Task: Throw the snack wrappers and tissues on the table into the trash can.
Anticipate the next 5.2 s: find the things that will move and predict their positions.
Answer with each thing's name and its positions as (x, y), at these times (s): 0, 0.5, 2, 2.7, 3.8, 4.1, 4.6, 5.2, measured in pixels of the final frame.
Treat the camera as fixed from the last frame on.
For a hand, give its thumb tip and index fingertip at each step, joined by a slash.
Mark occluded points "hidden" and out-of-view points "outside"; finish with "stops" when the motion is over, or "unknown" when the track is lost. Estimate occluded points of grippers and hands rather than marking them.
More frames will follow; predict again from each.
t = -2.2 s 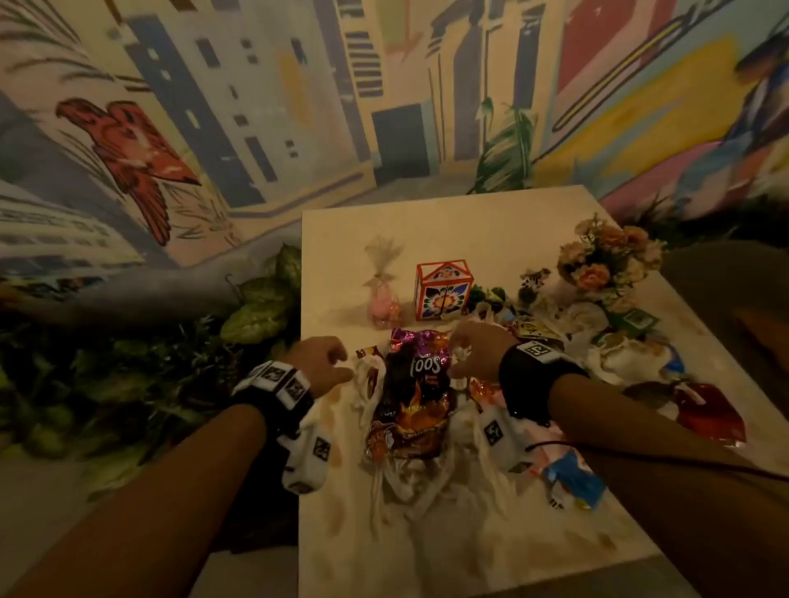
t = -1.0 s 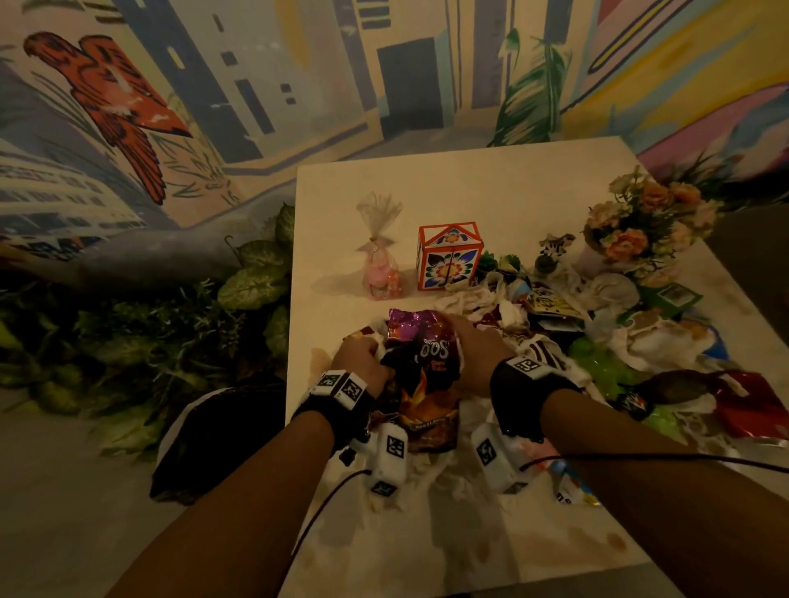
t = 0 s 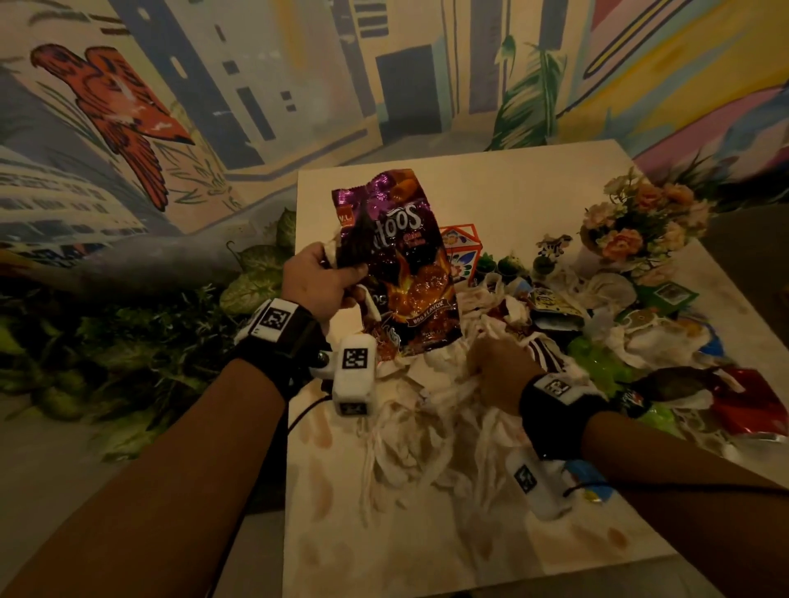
purple chip bag: (398, 261) (382, 228) (165, 255) (208, 423) (260, 452) stops
crumpled white tissue wad: (475, 367) (512, 271) (329, 265) (230, 401) hidden hidden hidden hidden
small red and orange wrapper: hidden (382, 350) (382, 350) (382, 350) (382, 350) (382, 350) (396, 345) (391, 312)
left hand: (361, 270)/(354, 260) (350, 245)/(342, 231) (148, 265)/(142, 247) (173, 415)/(185, 400) (211, 309)/(208, 307) (325, 326)/(320, 313) (389, 349)/(367, 327) (370, 324)/(368, 324)
right hand: (487, 379)/(469, 371) (540, 289)/(548, 277) (348, 285)/(351, 273) (220, 415)/(234, 412) (274, 356)/(276, 344) (428, 354)/(432, 325) (416, 376)/(421, 318) (438, 354)/(441, 325)

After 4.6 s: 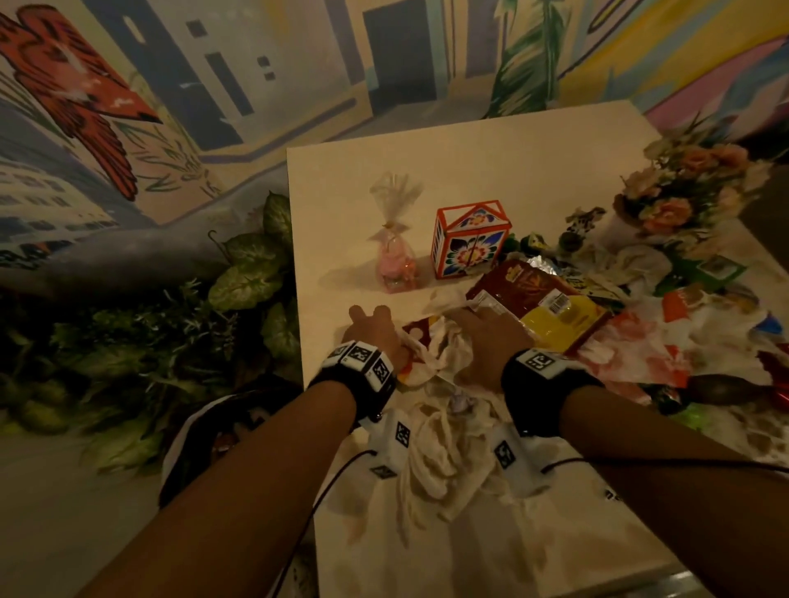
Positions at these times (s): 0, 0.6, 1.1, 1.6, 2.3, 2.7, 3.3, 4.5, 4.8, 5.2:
small red and orange wrapper: (417, 339) (412, 304) (366, 211) (195, 319) (232, 452) (229, 471) stops
torn white tissue bunch: (446, 349) (460, 331) (475, 271) (296, 247) (233, 407) (242, 433) hidden (256, 437) stops
shredded white tissue strips: (444, 450) (444, 450) (444, 450) (444, 450) (444, 450) (444, 450) (444, 450) (455, 435) (465, 422) (460, 313)
left hand: (414, 346)/(385, 322) (392, 320)/(390, 321) (349, 247)/(345, 233) (186, 346)/(178, 338) (206, 451)/(201, 457) (149, 445)/(151, 448) (251, 336)/(250, 334) (410, 431)/(410, 417) (422, 400)/(413, 389) (391, 302)/(376, 292)
right hand: (448, 375)/(447, 310) (472, 350)/(473, 317) (490, 302)/(493, 236) (287, 279)/(305, 247) (217, 424)/(226, 402) (213, 442)/(248, 403) (353, 394)/(360, 374) (500, 412)/(498, 401) (510, 400)/(515, 386) (540, 301)/(544, 277)

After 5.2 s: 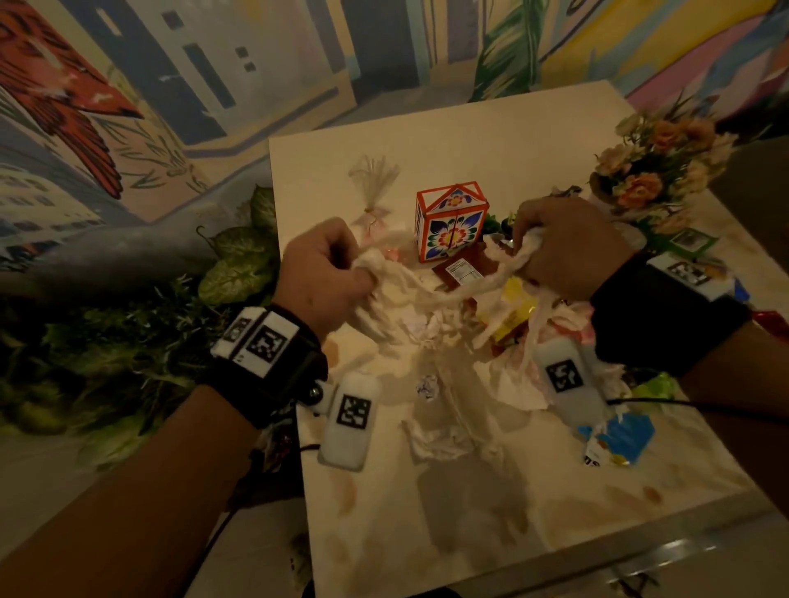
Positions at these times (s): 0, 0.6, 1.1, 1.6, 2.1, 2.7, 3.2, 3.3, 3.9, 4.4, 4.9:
shredded white tissue strips: (438, 290) (162, 272) (203, 359) (236, 428) (238, 435) stops
crumpled printed white paper: (428, 328) (428, 328) (428, 328) (428, 328) (428, 328) (428, 328) (428, 328) (419, 336) (441, 327) (446, 282) (433, 241)
small white tissue scraps: (441, 439) (441, 439) (441, 439) (441, 439) (441, 439) (441, 439) (441, 439) (441, 439) (446, 435) (454, 435) (385, 370)
left hand: (369, 281)/(354, 270) (129, 270)/(119, 263) (136, 387)/(113, 386) (182, 445)/(178, 442) (148, 386)/(145, 385) (323, 313)/(319, 309) (425, 426)/(400, 353) (438, 450)/(416, 365) (453, 445)/(428, 364) (437, 428)/(453, 406) (375, 366)/(386, 377)
right hand: (514, 276)/(515, 252) (450, 254)/(442, 234) (183, 339)/(157, 327) (234, 418)/(220, 413) (204, 394)/(217, 383) (446, 326)/(448, 310) (436, 341)/(400, 305) (437, 344)/(401, 314) (443, 325)/(435, 322) (463, 287)/(452, 281) (447, 250)/(437, 244)

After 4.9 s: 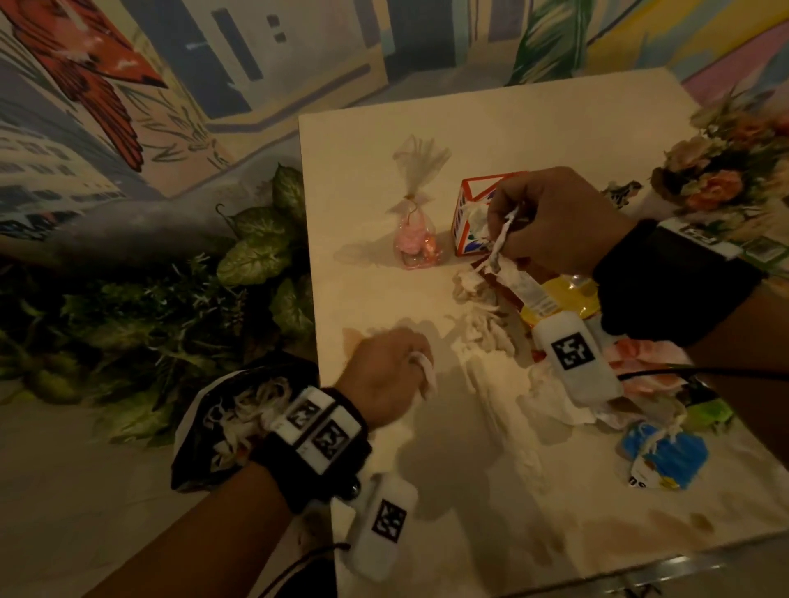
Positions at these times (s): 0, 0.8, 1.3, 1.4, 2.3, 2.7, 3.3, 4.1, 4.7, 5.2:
crumpled printed white paper: (493, 234) (198, 361) (228, 403) (222, 406) hidden hidden hidden hidden hidden hidden
small white tissue scraps: (423, 370) (217, 404) (201, 415) hidden hidden hidden hidden hidden hidden hidden
brown and yellow snack bag: (549, 293) hidden hidden hidden (544, 284) (533, 288) (539, 263) (588, 203) (191, 365) (248, 396)
long twisted white tissue: (488, 339) (488, 339) (488, 339) (488, 339) (488, 339) (500, 321) (495, 294) (378, 221) (191, 388) (225, 413)
left hand: (415, 367)/(428, 380) (202, 388)/(212, 390) (185, 417)/(184, 409) (174, 411)/(177, 407) (477, 312)/(459, 270) (524, 331)/(489, 266) (476, 318)/(472, 299) (341, 238)/(339, 239) (157, 406)/(155, 405) (207, 432)/(202, 421)
right hand: (506, 245)/(497, 237) (215, 371)/(206, 365) (221, 414)/(227, 401) (213, 416)/(234, 390) (562, 310)/(564, 263) (539, 346)/(531, 262) (550, 291)/(553, 279) (609, 190)/(641, 193) (206, 357)/(208, 355) (248, 404)/(264, 404)

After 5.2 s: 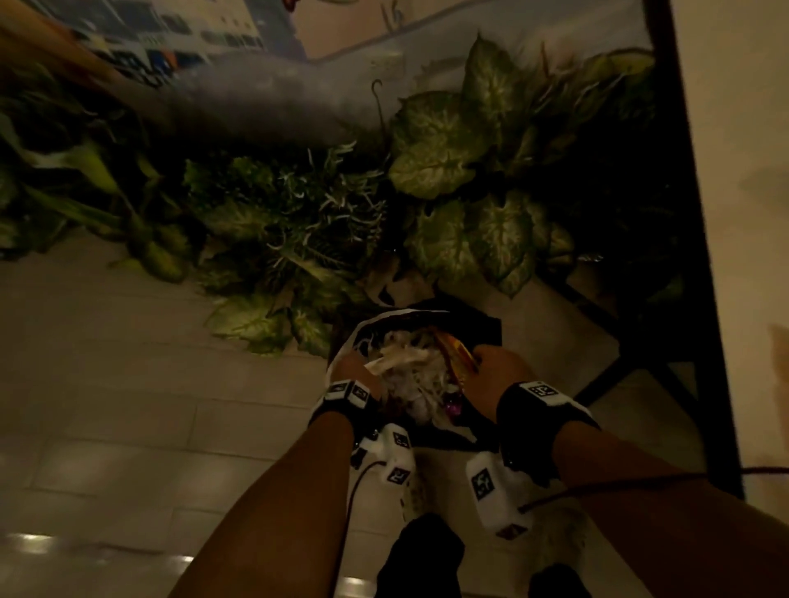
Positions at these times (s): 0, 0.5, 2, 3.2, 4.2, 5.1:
brown and yellow snack bag: (455, 355) (457, 367) outside hidden hidden hidden
flat white tissue: outside outside outside outside (384, 367) (385, 359)
red and white wrapper: hidden hidden outside outside (490, 353) (451, 364)
left hand: (376, 379)/(364, 361) (375, 339)/(370, 333) outside outside (372, 370)/(366, 361) (348, 348)/(356, 347)
right hand: (459, 368)/(471, 370) (449, 389)/(462, 351) outside unknown

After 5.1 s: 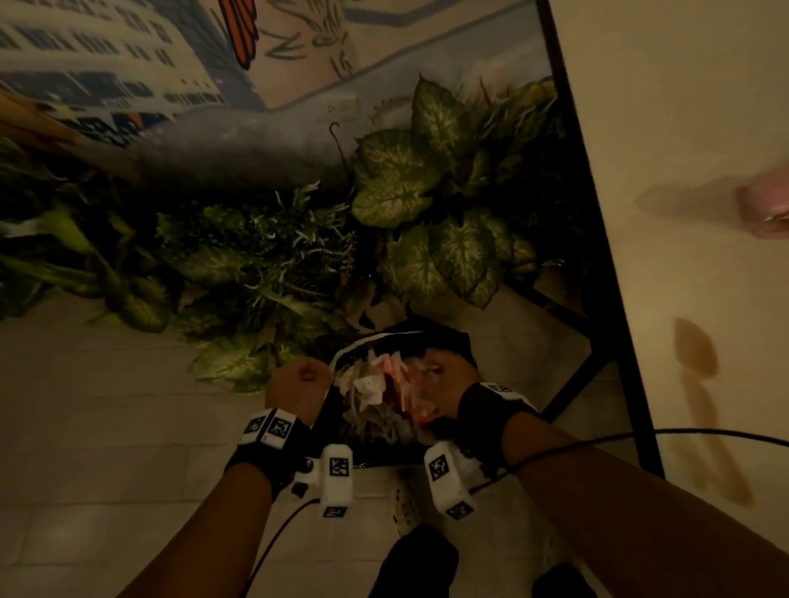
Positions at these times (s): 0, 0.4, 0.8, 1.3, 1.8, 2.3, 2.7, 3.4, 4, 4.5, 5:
blue and white wrapper: outside outside outside outside outside outside outside outside (376, 403) (367, 408) (369, 403)
black and white striped wrapper: outside outside outside outside outside outside outside hidden (508, 308) (412, 385) (409, 411)
left hand: (325, 380)/(332, 378) (427, 306)/(435, 304) outside outside outside outside outside outside (370, 389)/(361, 381) (362, 395)/(348, 380) (348, 359)/(347, 361)
right hand: (410, 377)/(414, 373) (575, 370)/(559, 346) outside outside outside outside outside unknown

